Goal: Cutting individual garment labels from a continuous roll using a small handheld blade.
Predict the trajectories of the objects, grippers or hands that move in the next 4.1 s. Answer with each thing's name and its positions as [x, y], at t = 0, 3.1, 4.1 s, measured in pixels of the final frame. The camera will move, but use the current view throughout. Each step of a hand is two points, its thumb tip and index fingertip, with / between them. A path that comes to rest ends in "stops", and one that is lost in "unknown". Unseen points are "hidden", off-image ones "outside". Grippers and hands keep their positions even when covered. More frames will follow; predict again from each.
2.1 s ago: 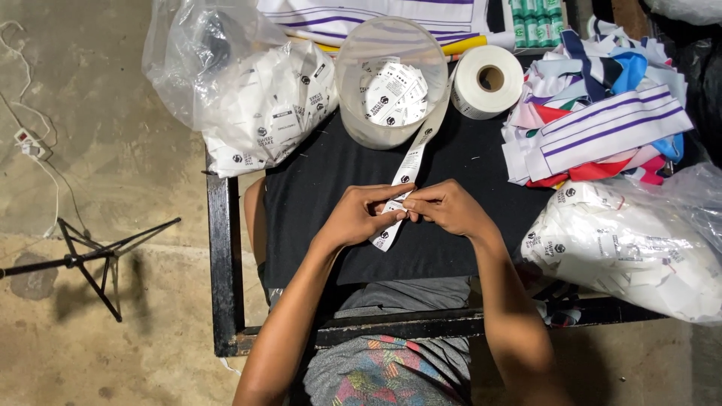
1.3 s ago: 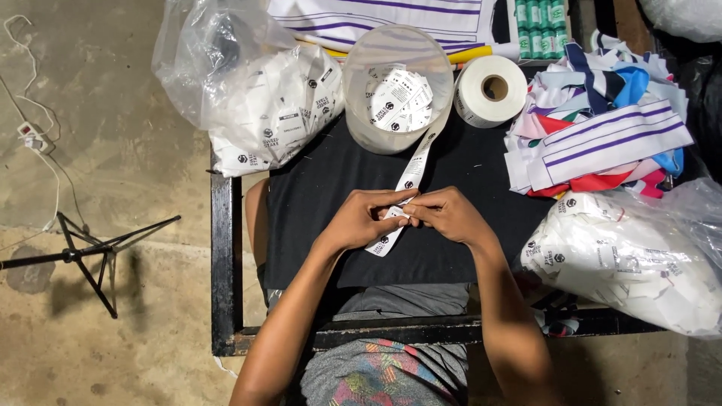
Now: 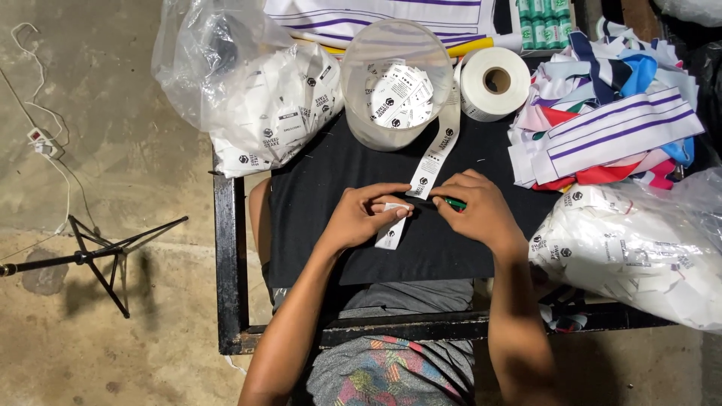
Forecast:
green and red thread snips: [442, 202] [437, 158] [462, 215]
left hand: [404, 213]/[411, 185] [384, 174]/[397, 167] [412, 201]/[412, 198]
right hand: [435, 200]/[431, 194] [432, 104]/[416, 94] [460, 222]/[462, 208]

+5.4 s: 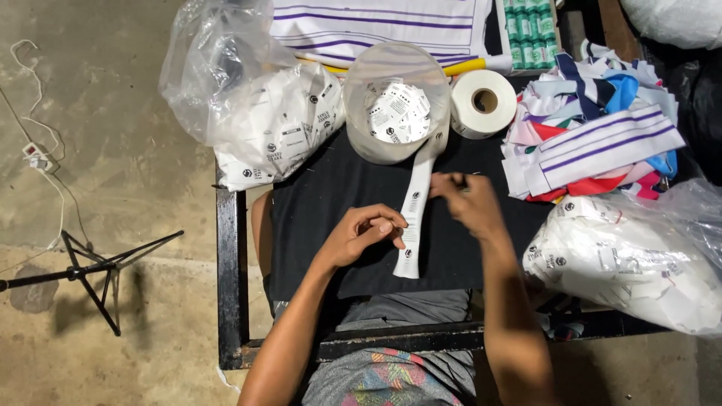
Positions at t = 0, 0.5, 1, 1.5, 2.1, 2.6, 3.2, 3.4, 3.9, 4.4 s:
green and red thread snips: hidden hidden hidden hidden [444, 222] [378, 206] [364, 194] [378, 197] [380, 210] [380, 214]
white printed label strip: [416, 203] [414, 196] [408, 180] [379, 197] [376, 191] [382, 191] [393, 188] [402, 189] [406, 182] [399, 179]
left hand: [394, 227]/[406, 227] [405, 228]/[390, 212] [404, 227]/[407, 200] [395, 218]/[398, 192] [397, 219]/[400, 202] [393, 207]/[402, 208] [366, 199]/[383, 191] [372, 200]/[393, 198] [381, 208]/[398, 200] [390, 214]/[401, 208]
right hand: [434, 177]/[436, 190] [411, 187]/[413, 191] [430, 176]/[422, 196] [417, 213]/[404, 207] [422, 210]/[415, 202] [418, 190]/[419, 180] [410, 220]/[404, 206] [409, 216]/[409, 199] [412, 206]/[405, 186] [413, 214]/[404, 190]

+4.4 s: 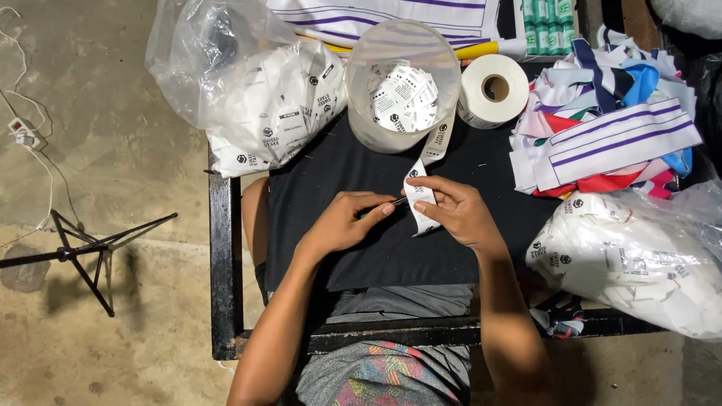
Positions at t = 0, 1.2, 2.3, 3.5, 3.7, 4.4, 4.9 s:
right hand: [416, 207]/[408, 181] [416, 215]/[408, 191] [413, 218]/[403, 192] [408, 220]/[396, 192] stops

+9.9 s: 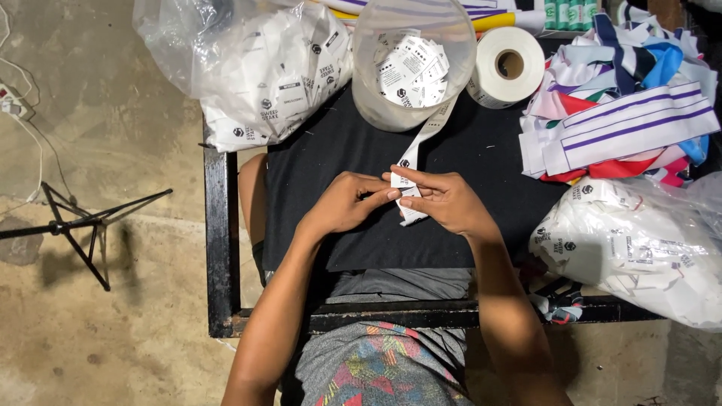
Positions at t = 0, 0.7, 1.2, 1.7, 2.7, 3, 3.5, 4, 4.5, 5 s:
green and red thread snips: [394, 191] [394, 189] [394, 189] [394, 188] [371, 178] [370, 175] [370, 172] [378, 178] [377, 175] [374, 173]
white printed label strip: [406, 165] [404, 164] [403, 164] [405, 162] [422, 142] [419, 182] stops
clear plastic tub of labels: [413, 62] [413, 62] [413, 62] [413, 62] [413, 62] [413, 62] [413, 62] [409, 59] [467, 98] [445, 23]
small white printed label: hidden hidden hidden [413, 220] [406, 193] [406, 188] [453, 62] hidden hidden hidden
left hand: [395, 194]/[407, 191] [395, 194]/[406, 192] [396, 192]/[405, 193] [396, 190]/[405, 191] [389, 181]/[386, 188] [387, 175]/[384, 182] [390, 178]/[383, 179] [389, 178]/[385, 182] [388, 175]/[385, 180] [385, 173]/[383, 183]
right hand: [409, 204]/[401, 171] [409, 205]/[400, 171] [409, 206]/[400, 171] [399, 206]/[391, 163] [406, 191]/[412, 137] [406, 184]/[399, 170] [459, 60]/[469, 15] [410, 72]/[395, 61] [536, 119]/[535, 107] [382, 105]/[394, 54]

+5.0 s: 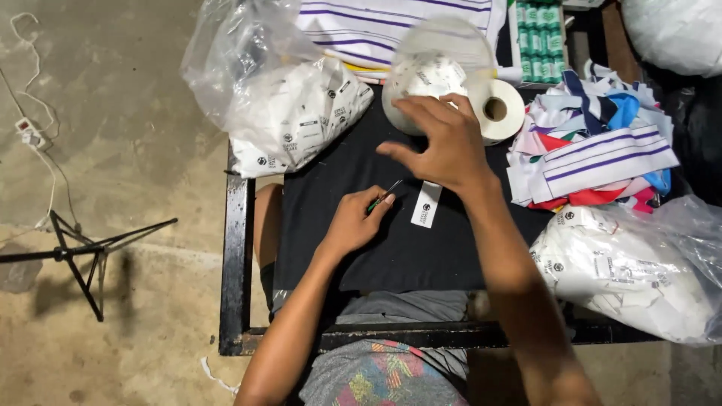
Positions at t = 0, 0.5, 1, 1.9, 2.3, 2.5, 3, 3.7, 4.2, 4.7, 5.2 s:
green and red thread snips: [380, 198] [378, 199] [380, 198] [387, 200] [416, 226] [406, 218] [371, 196] [379, 215] [375, 213] [378, 210] [444, 196]
white printed label strip: [426, 204] [426, 204] [426, 204] [433, 186] [433, 176] [423, 176] [418, 189] [428, 197] [427, 196] [416, 195] [423, 193]
clear plastic tub of labels: [440, 77] [422, 103] stops
left hand: [389, 199]/[387, 208] [388, 197]/[386, 207] [390, 198]/[390, 206] [400, 200]/[386, 218] [420, 228]/[408, 222] [409, 220]/[401, 221] [403, 207]/[380, 209] [406, 236]/[375, 230] [401, 235]/[374, 227] [403, 218]/[377, 225] [403, 234]/[413, 224]
right hand: [389, 139]/[399, 99] [416, 146]/[392, 128] [462, 166]/[459, 156] [427, 189]/[431, 179] [439, 182]/[429, 172] [431, 192]/[419, 185] [427, 201]/[414, 195] [465, 169]/[473, 150] [466, 170]/[478, 149] [413, 212]/[413, 196] [453, 198]/[451, 182]

